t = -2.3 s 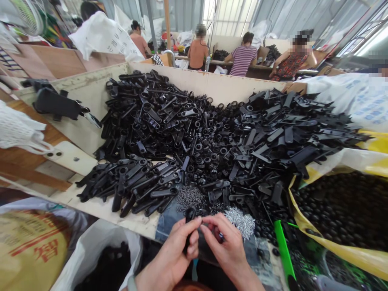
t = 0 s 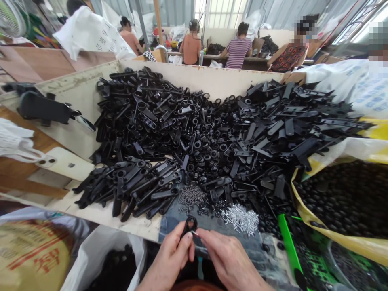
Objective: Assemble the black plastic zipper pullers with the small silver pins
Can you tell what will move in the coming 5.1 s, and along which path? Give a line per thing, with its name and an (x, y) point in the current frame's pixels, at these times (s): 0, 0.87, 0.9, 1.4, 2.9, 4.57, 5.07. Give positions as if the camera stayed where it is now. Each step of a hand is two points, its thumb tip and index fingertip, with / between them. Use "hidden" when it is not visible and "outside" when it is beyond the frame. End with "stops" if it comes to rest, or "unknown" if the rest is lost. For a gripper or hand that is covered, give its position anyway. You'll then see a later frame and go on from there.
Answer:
black plastic puller with ring end: (189, 228) (186, 231) (187, 231) (189, 233) (176, 224) (188, 214) (196, 222)
thin metal rod tool: (195, 234) (191, 237) (191, 237) (192, 238) (196, 185) (216, 218) (215, 217)
left hand: (194, 230)/(199, 232) (191, 234)/(192, 241) (191, 235)/(192, 241) (190, 239)/(193, 233) (180, 221)/(185, 225) (190, 218)/(192, 208) (192, 226)/(187, 203)
right hand: (207, 241)/(193, 238) (207, 251)/(194, 245) (206, 251)/(194, 247) (200, 244)/(192, 250) (200, 182)/(198, 184) (191, 222)/(194, 229) (194, 228)/(198, 234)

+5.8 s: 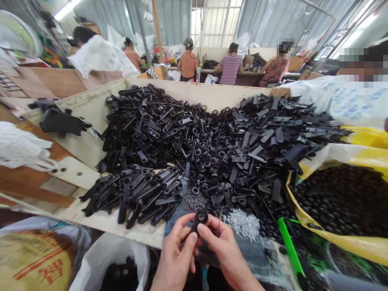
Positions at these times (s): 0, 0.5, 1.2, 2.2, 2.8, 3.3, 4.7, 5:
black plastic puller with ring end: hidden hidden hidden hidden (185, 228) (181, 229) (203, 272) (205, 264)
thin metal rod tool: (224, 215) (219, 193) (214, 171) hidden (195, 189) (231, 219) outside (227, 283)
left hand: (196, 231)/(194, 215) (150, 191)/(154, 185) (165, 185)/(170, 183) (174, 167)/(180, 170) (165, 250)/(182, 237) (187, 229)/(188, 214) (210, 277)/(215, 285) (212, 263)/(217, 268)
right hand: (199, 225)/(200, 236) (193, 178)/(190, 181) (210, 172)/(212, 173) unknown

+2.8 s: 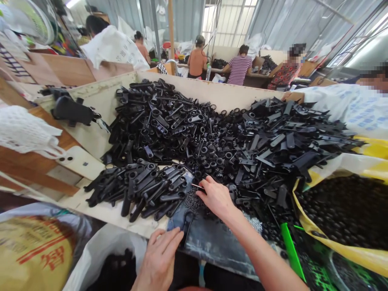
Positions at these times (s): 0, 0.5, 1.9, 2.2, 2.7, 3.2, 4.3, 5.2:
black plastic puller with ring end: (187, 225) (183, 225) (204, 270) (208, 262) (198, 251) (195, 249) (190, 221) (192, 216)
thin metal rod tool: (198, 187) (235, 220) outside (229, 282) (219, 246) (214, 237) (210, 221) (210, 222)
left hand: (166, 245)/(183, 233) (189, 226)/(190, 211) (211, 275)/(216, 283) (215, 262)/(219, 266) (190, 257)/(200, 240) (204, 254)/(190, 240) (192, 223)/(191, 227) (190, 220)/(192, 221)
right hand: (200, 191)/(199, 189) (213, 219)/(210, 209) (218, 278)/(206, 266) (221, 282)/(209, 247) (199, 246)/(193, 239) (201, 239)/(191, 236) (203, 220)/(200, 224) (206, 220)/(202, 225)

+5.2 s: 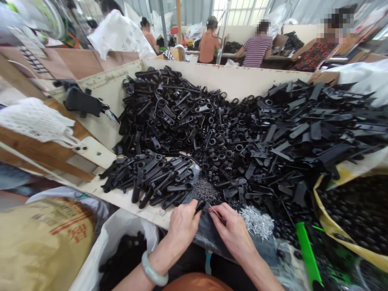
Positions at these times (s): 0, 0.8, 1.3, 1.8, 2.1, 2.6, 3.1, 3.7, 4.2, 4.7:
black plastic puller with ring end: (199, 207) (195, 207) (190, 214) (188, 219) (185, 218) (189, 218) (192, 221) (196, 221) (201, 225) (206, 230)
thin metal rod tool: (217, 213) (224, 214) (216, 212) (222, 223) (218, 209) (222, 213) (224, 217) (229, 223) (233, 236) (241, 232)
left hand: (197, 211)/(199, 211) (199, 206)/(200, 212) (199, 214)/(197, 225) (197, 219)/(196, 228) (195, 217)/(194, 222) (200, 218)/(199, 222) (206, 221)/(204, 225) (211, 222)/(208, 228) (214, 228)/(209, 230) (219, 248)/(218, 233)
right hand: (213, 212)/(208, 215) (212, 212)/(209, 215) (203, 216)/(202, 221) (209, 222)/(207, 228) (213, 212)/(209, 216) (210, 215)/(207, 222) (211, 221)/(207, 227) (213, 225)/(211, 229) (219, 233)/(214, 228) (223, 231)/(220, 229)

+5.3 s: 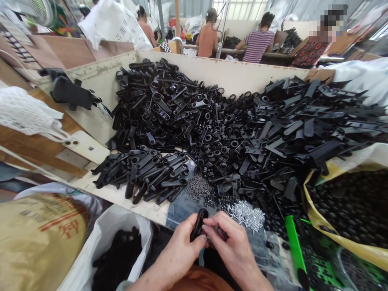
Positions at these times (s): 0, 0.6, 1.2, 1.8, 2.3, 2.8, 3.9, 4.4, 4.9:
black plastic puller with ring end: (199, 224) (195, 219) (194, 218) (194, 218) (196, 220) hidden (198, 199) (197, 199) (202, 203)
thin metal rod tool: (218, 229) (204, 227) (201, 224) (200, 223) (200, 224) (200, 226) (242, 194) (212, 212) (227, 217)
left hand: (206, 236)/(210, 228) (199, 222)/(199, 216) stops
right hand: (207, 223)/(205, 228) (208, 228)/(199, 223) (210, 232)/(203, 239) (213, 231)/(202, 225) (218, 236)/(203, 223) (212, 238)/(203, 221) (232, 202)/(230, 207) (208, 222)/(204, 225) (212, 218)/(209, 232)

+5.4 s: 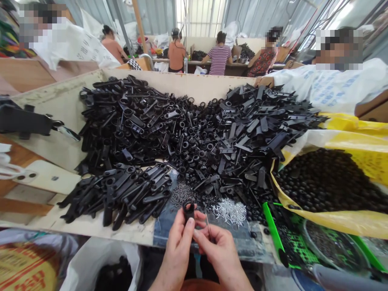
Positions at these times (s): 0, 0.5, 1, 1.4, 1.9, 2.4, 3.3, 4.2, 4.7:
black plastic puller with ring end: (189, 216) (196, 224) (188, 224) hidden hidden hidden hidden hidden hidden
black plastic puller with ring end: hidden hidden hidden hidden hidden (209, 183) (192, 231) (192, 241) (192, 248)
thin metal rod tool: (208, 225) (203, 210) (203, 189) (203, 176) (184, 161) (237, 185) hidden (203, 247) hidden
left hand: (191, 217)/(194, 209) (194, 226)/(186, 204) unknown
right hand: (192, 227)/(197, 246) (196, 225)/(196, 224) (185, 224)/(189, 229) (196, 175)/(193, 175) (186, 170)/(185, 168) (223, 190)/(230, 195) (197, 231)/(195, 222) (201, 245)/(193, 232) (199, 261)/(193, 232)

